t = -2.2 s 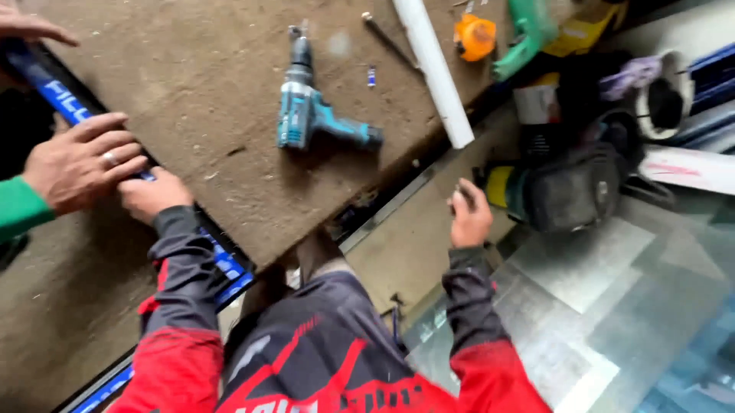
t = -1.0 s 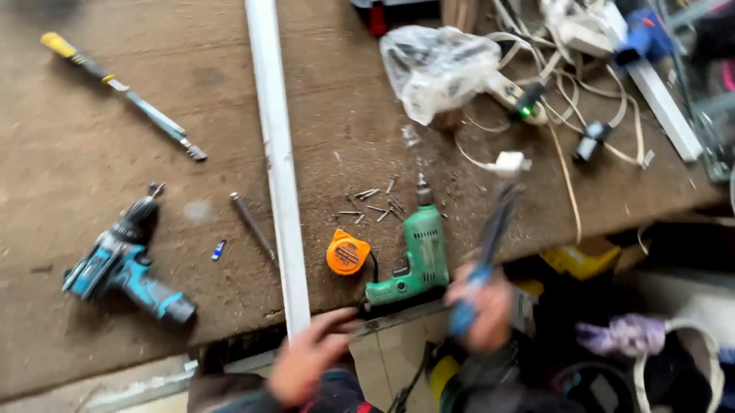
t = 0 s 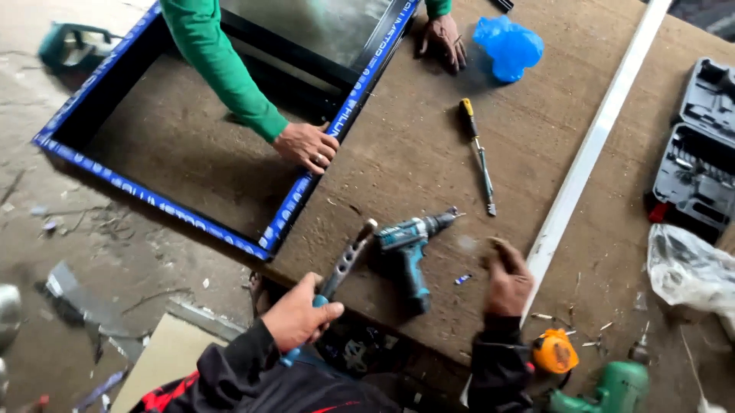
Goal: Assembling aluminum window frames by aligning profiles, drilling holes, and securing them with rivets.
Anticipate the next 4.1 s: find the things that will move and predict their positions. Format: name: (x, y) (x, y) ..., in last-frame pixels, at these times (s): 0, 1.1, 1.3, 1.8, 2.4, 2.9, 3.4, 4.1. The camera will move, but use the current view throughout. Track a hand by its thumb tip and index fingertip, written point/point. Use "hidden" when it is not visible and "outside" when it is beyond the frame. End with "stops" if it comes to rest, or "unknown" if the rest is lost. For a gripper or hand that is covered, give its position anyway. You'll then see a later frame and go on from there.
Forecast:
hand rivet gun with blue handles: (331, 287) (305, 222) (349, 222) (362, 205) (364, 220) (352, 232) (369, 201) (380, 185)
small silver blind rivet: hidden (369, 180) (402, 169) (410, 159) hidden hidden hidden hidden
left hand: (341, 303)/(328, 293) (324, 248)/(313, 251) (358, 246)/(346, 253) (372, 231)/(360, 239) (368, 248)/(358, 251) (355, 254)/(350, 257) (362, 238)/(346, 240) (357, 230)/(340, 233)
right hand: (488, 250)/(495, 239) (378, 183)/(386, 178) (405, 169)/(412, 161) (420, 154)/(426, 148) (382, 173)/(383, 169) (365, 182)/(363, 183) (377, 160)/(383, 164) (367, 167)/(361, 166)

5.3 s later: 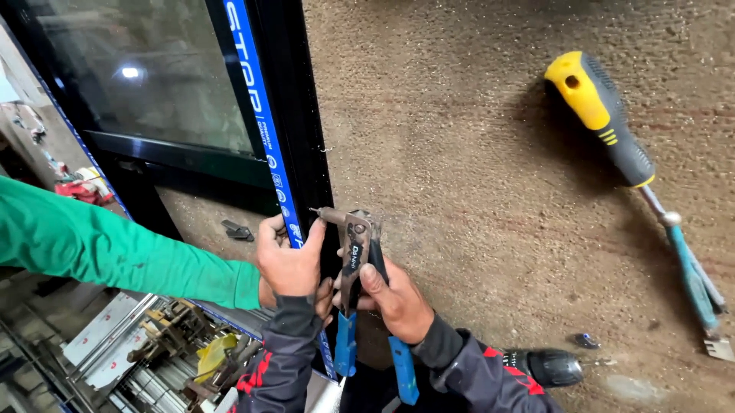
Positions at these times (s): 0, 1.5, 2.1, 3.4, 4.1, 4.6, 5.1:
hand rivet gun with blue handles: (362, 293) (400, 292) (395, 278) (392, 276) (413, 257) stops
small silver blind rivet: (314, 210) (370, 221) (365, 203) hidden hidden hidden hidden
left hand: (320, 220)/(290, 216) (315, 219)/(288, 231) (312, 223)/(290, 240) (334, 214)/(308, 217) (348, 221)/(324, 200) (389, 207)/(388, 195) (353, 216)/(358, 211)
right hand: (356, 258)/(342, 276) (382, 294)/(377, 284) (389, 308)/(379, 271) (364, 240)/(377, 234) (397, 223)/(397, 222) (405, 224)/(398, 221) (403, 225)/(409, 212)

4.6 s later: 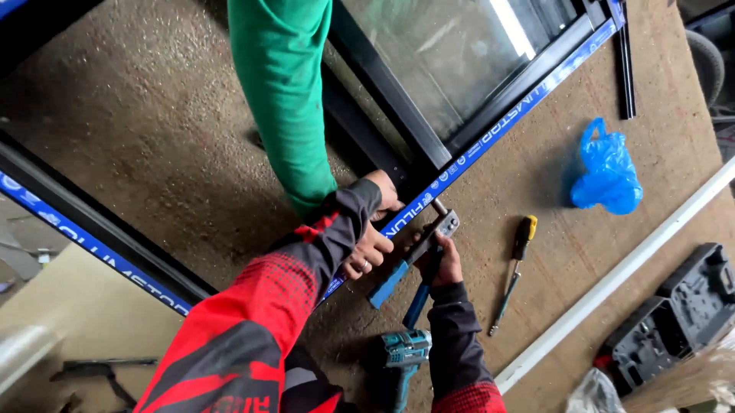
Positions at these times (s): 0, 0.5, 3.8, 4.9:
hand rivet gun with blue handles: (421, 258) (421, 257) (417, 290) (414, 280)
left hand: (403, 218)/(398, 210) (404, 209)/(398, 208) (344, 184)/(336, 189) (342, 199)/(329, 206)
right hand: (437, 233)/(426, 229) (435, 233)/(429, 228) (424, 289)/(402, 274) (419, 279)/(407, 267)

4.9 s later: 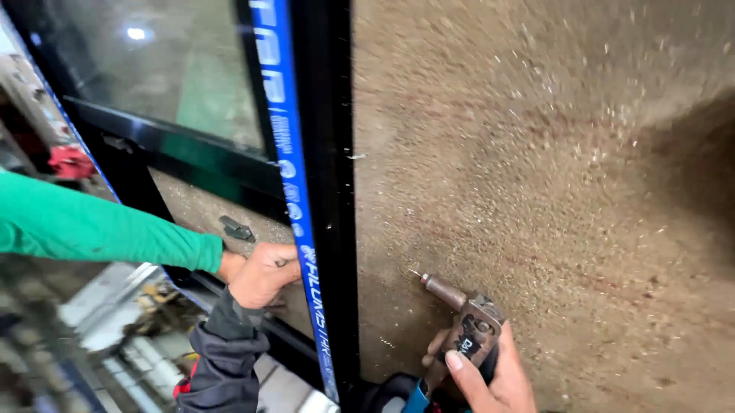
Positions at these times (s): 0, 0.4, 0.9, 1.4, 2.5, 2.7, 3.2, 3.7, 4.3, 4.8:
hand rivet gun with blue handles: (457, 350) (445, 371) (435, 375) (410, 377) (442, 360) (443, 361) (456, 357) (504, 311) (463, 300) (463, 300)
small silver blind rivet: (416, 273) (389, 293) (375, 299) (351, 305) (392, 286) (397, 284) (418, 274) (461, 192) hidden hidden
left hand: (309, 264)/(306, 275) (291, 262)/(293, 266) (282, 261)/(284, 266) (296, 232)/(298, 238) (302, 274)/(282, 262) (334, 258)/(288, 226) (330, 261)/(304, 242) (362, 252)/(339, 247) (346, 269)/(336, 262) (344, 243)/(362, 254)
right hand: (452, 355)/(460, 317) (473, 336)/(417, 315) (475, 324)/(393, 310) (456, 335)/(439, 345) (448, 377)/(469, 309) (456, 375)/(442, 328) (477, 367)/(453, 312) (495, 297)/(533, 276) (290, 223)/(281, 221) (313, 239)/(319, 243)

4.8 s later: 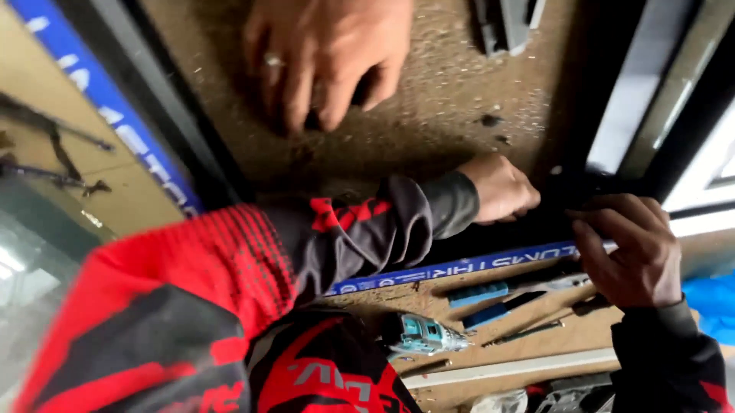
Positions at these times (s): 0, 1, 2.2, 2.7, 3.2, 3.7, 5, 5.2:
hand rivet gun with blue handles: (523, 294) (523, 294) (552, 295) (503, 276) (481, 283) (499, 269) (531, 295) (516, 285)
small silver blind rivet: hidden hidden (608, 251) (579, 259) (579, 237) (607, 236) hidden hidden
left hand: (528, 210)/(503, 217) (363, 256)/(369, 244) (548, 233)/(576, 219) (554, 219)/(558, 216) (568, 220)/(574, 201) (565, 216)/(558, 215) (553, 220)/(561, 214) (554, 220)/(558, 215)
right hand: (579, 221)/(571, 224) (594, 213)/(584, 213) (538, 297)/(578, 306) (510, 301)/(557, 289) (524, 322)/(517, 271) (559, 300)/(530, 264) (548, 355)/(561, 287) (541, 310)/(537, 271)

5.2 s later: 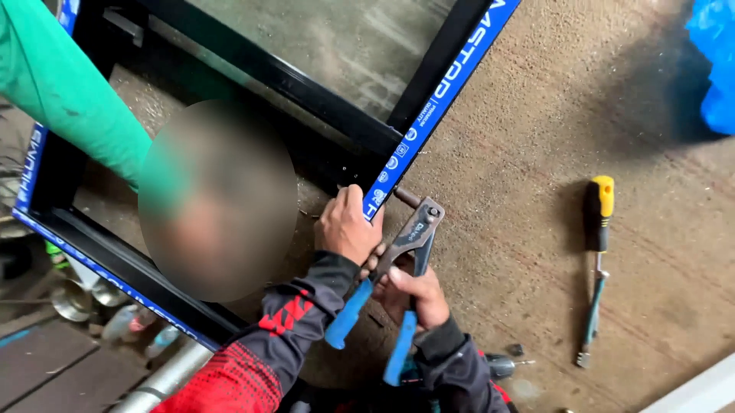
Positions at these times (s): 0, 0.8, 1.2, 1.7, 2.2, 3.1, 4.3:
hand rivet gun with blue handles: (393, 270) (401, 284) (394, 283) (396, 270) (405, 283) (383, 280) (674, 372)
left hand: (382, 206)/(360, 205) (383, 200)/(364, 192) (386, 201)/(363, 197) (384, 205)/(362, 202) (383, 204)/(363, 198) (384, 203)/(361, 199) (309, 308)/(291, 297)
right hand: (384, 275)/(377, 249) (405, 312)/(405, 241) (389, 289)/(389, 253) (376, 246)/(378, 244) (405, 321)/(388, 256) (365, 255)/(363, 267) outside

